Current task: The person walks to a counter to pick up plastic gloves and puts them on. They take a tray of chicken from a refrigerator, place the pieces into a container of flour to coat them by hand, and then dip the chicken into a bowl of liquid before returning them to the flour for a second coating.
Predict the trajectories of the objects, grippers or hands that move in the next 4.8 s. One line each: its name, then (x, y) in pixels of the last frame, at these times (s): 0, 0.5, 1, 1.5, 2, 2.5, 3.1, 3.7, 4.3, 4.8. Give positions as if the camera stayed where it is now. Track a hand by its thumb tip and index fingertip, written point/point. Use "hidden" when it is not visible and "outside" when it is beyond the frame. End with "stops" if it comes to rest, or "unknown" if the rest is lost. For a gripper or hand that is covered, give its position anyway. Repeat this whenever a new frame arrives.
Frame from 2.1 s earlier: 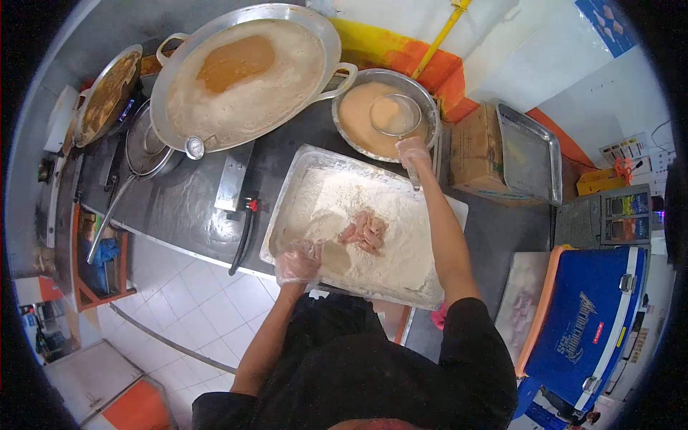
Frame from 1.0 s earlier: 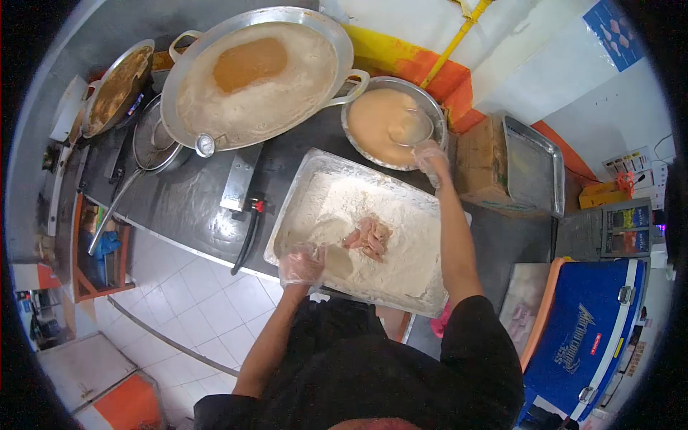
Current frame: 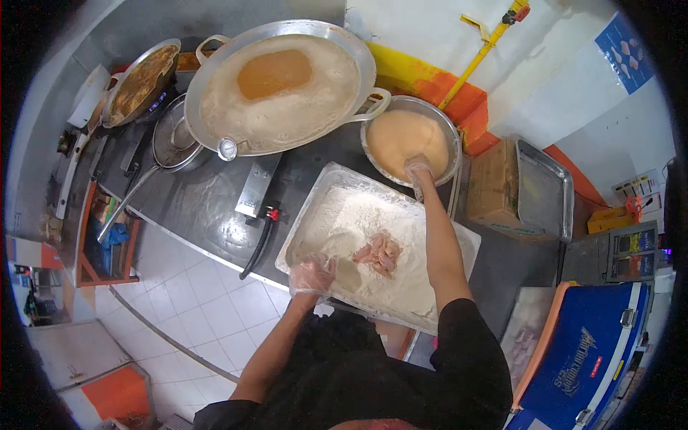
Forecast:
metal strainer ladle with flat handle: (416, 170) (424, 127) (431, 150) (410, 161) (399, 144) (427, 188) stops
bunch of chicken pieces: (378, 254) (378, 254) (378, 254) (378, 254) (378, 254) (378, 254) (378, 254) (388, 243) (378, 252) (369, 247)
left hand: (334, 262)/(320, 266) (334, 261)/(322, 262) (332, 261)/(319, 263) (333, 259)/(321, 263) (333, 262)/(321, 265) (354, 231)/(354, 216) (377, 283)/(372, 271) (372, 242)/(365, 212) (366, 270)/(362, 248) (358, 251)/(356, 228)
right hand: (407, 162)/(407, 168) (437, 164)/(441, 165) (459, 171)/(461, 172) (421, 173)/(425, 179) (422, 172)/(423, 179) (429, 220)/(434, 221) (374, 270)/(371, 272) (400, 256)/(407, 240) (381, 269)/(391, 250) (372, 253)/(379, 235)

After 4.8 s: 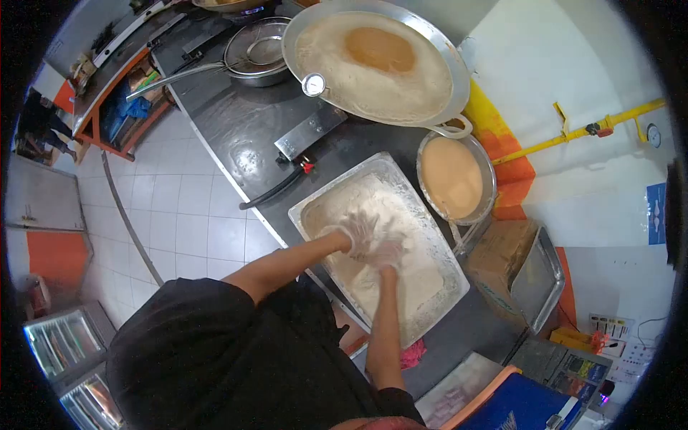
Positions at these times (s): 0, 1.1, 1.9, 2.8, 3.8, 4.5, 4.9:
bunch of chicken pieces: (374, 243) (376, 245) (382, 255) (371, 266) (394, 258) (394, 285) (425, 314)
left hand: (365, 241)/(374, 221) (366, 249)/(382, 227) (366, 260)/(373, 246) (354, 254)/(372, 233) (375, 257)/(393, 239) (377, 278)/(389, 266) (393, 244)/(399, 236)
right hand: (372, 250)/(386, 238) (371, 252)/(386, 241) (374, 264)/(383, 255) (377, 284)/(385, 281) (413, 260)/(421, 257) (397, 287)/(395, 279) (420, 311)/(428, 305)

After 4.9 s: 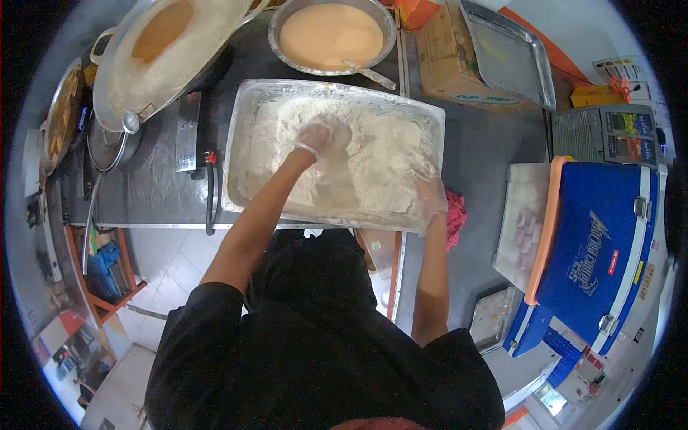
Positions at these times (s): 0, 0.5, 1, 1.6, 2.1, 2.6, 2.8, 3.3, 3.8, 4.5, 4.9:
bunch of chicken pieces: (421, 172) (371, 173) (383, 168) (419, 167) (414, 177) (376, 177) (352, 181) (409, 177) (402, 167) (386, 177) (382, 183)
left hand: (334, 138)/(332, 126) (334, 145)/(332, 141) (341, 158)/(337, 151) (365, 169)/(362, 159) (369, 172)/(366, 169) (375, 178)/(373, 167) (356, 179)/(349, 166) (345, 196)/(343, 186) (346, 196)/(342, 192) (363, 172)/(358, 167) (361, 190)/(355, 186)
right hand: (412, 174)/(416, 161) (365, 179)/(368, 175) (379, 168)/(383, 157) (417, 166)/(423, 159) (409, 177)/(417, 170) (385, 186)/(386, 179) (361, 186)/(364, 181) (404, 182)/(405, 178) (393, 168)/(404, 162) (383, 179)/(388, 171) (383, 191)/(383, 188)

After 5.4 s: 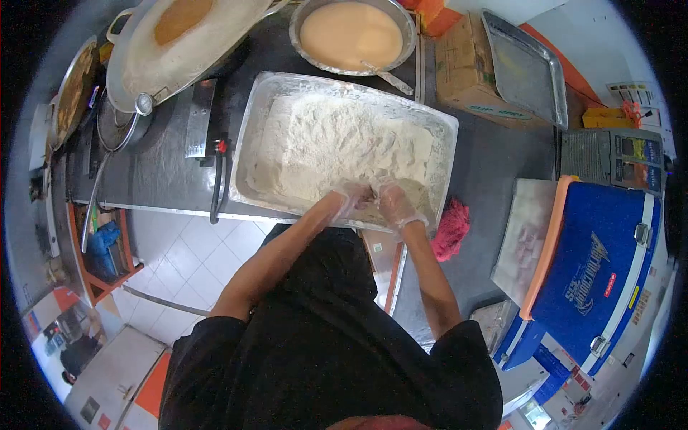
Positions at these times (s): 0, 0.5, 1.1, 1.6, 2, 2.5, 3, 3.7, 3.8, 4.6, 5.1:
bunch of chicken pieces: (378, 186) (387, 180) (346, 28) (343, 23) (314, 112) (333, 129) (337, 159) (336, 128) (340, 133) (338, 136) (340, 146)
left hand: (372, 192)/(372, 197) (311, 179)/(302, 179) (281, 174)/(280, 171) (284, 174)/(276, 170) (290, 150)/(284, 131) (321, 194)/(318, 185) (333, 173)/(329, 164) (327, 137)/(322, 128) (330, 142)/(326, 132) (318, 152)/(311, 149) (310, 159)/(302, 148)
right hand: (379, 195)/(379, 193) (381, 177)/(386, 176) (356, 19)/(360, 19) (353, 14)/(353, 16) (327, 93)/(328, 86) (352, 165)/(361, 161) (345, 168)/(352, 154) (347, 127)/(356, 122) (336, 131)/(355, 127) (344, 134)/(354, 129) (330, 149)/(347, 138)

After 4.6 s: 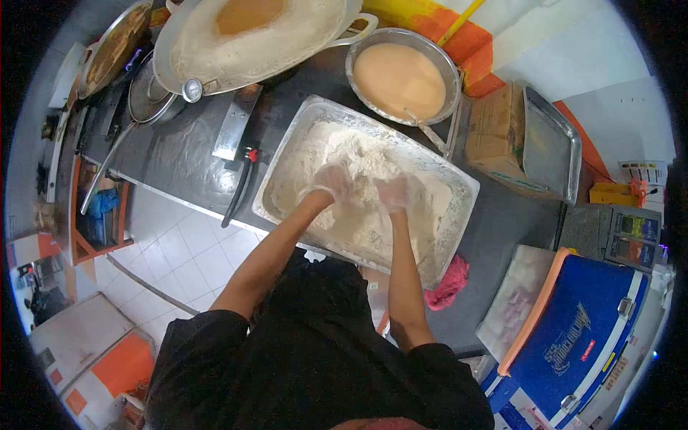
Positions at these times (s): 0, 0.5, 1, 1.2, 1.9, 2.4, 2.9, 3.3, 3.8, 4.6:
bunch of chicken pieces: (368, 175) (367, 185) (364, 202) (360, 187) (372, 210) (371, 226) (386, 201) (369, 204) (363, 216) (380, 204)
left hand: (349, 188)/(341, 183) (338, 192)/(332, 179) (334, 190)/(331, 180) (353, 196)/(349, 190) (367, 199)/(370, 188) (364, 227)/(364, 216) (368, 201)/(371, 188) (355, 205)/(355, 187) (354, 213)/(355, 205) (343, 206)/(339, 200)
right hand: (373, 174)/(383, 171) (358, 186)/(375, 179) (362, 209)/(381, 200) (352, 197)/(371, 191) (367, 223)/(386, 215) (369, 233)/(382, 222) (383, 211)/(392, 201) (370, 216)/(377, 196) (361, 218)/(372, 210) (377, 199)/(384, 191)

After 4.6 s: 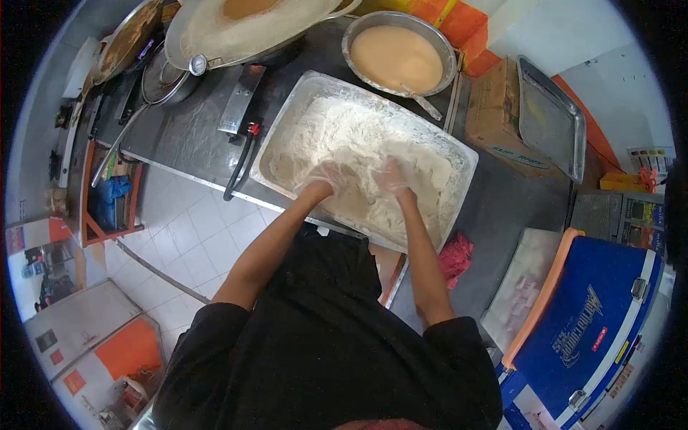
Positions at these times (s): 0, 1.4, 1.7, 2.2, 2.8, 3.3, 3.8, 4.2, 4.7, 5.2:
bunch of chicken pieces: (378, 177) (355, 158) (383, 154) outside (368, 161) (385, 162) (293, 159) stops
small mesh skimmer with wire handle: (172, 72) (172, 72) (172, 72) (172, 72) (172, 72) (172, 72) (172, 72) (172, 72) (170, 70) (160, 63)
left hand: (340, 177)/(337, 172) (299, 162)/(298, 161) (293, 173)/(291, 173) (289, 180)/(291, 177) (321, 158)/(321, 159) (358, 157)/(359, 144) (215, 145)/(232, 142) (139, 179)/(147, 179) (134, 219)/(141, 220) (138, 202)/(144, 203)
right hand: (375, 172)/(383, 165) (354, 158)/(359, 149) (375, 145)/(383, 132) outside (379, 163)/(387, 153) (382, 169)/(389, 163) (279, 144)/(290, 128) (149, 129)/(151, 130) (142, 123)/(134, 133) (133, 121)/(134, 126)

